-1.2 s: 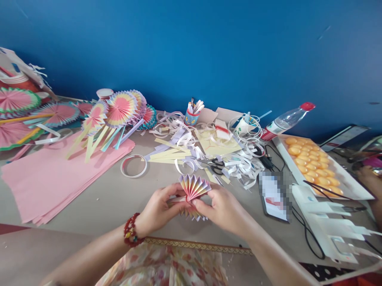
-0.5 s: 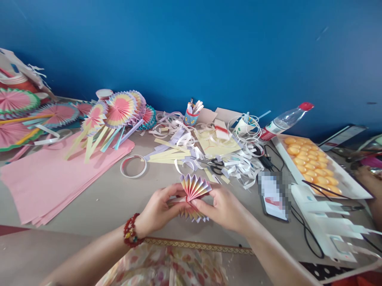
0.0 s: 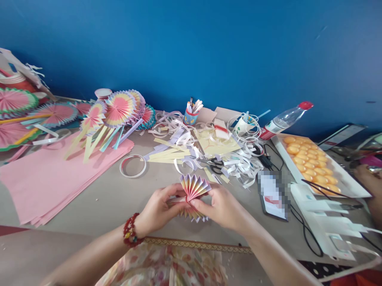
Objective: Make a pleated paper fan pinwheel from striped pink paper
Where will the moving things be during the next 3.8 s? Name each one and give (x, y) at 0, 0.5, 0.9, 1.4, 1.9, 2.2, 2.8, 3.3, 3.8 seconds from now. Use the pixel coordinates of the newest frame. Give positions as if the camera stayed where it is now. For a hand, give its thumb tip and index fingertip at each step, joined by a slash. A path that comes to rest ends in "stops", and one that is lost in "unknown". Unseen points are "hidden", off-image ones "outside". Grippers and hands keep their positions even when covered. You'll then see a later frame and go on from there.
left hand: (190, 204)/(193, 194) (191, 204)/(192, 194) (191, 205)/(192, 194) (190, 203)/(192, 195) (187, 199)/(187, 191) stops
right hand: (194, 200)/(187, 196) (196, 200)/(188, 195) (196, 200)/(189, 197) (199, 198)/(191, 193) (224, 190)/(223, 194) (208, 194)/(201, 197) (198, 190)/(198, 196) (207, 187)/(206, 195) (246, 177)/(241, 175)

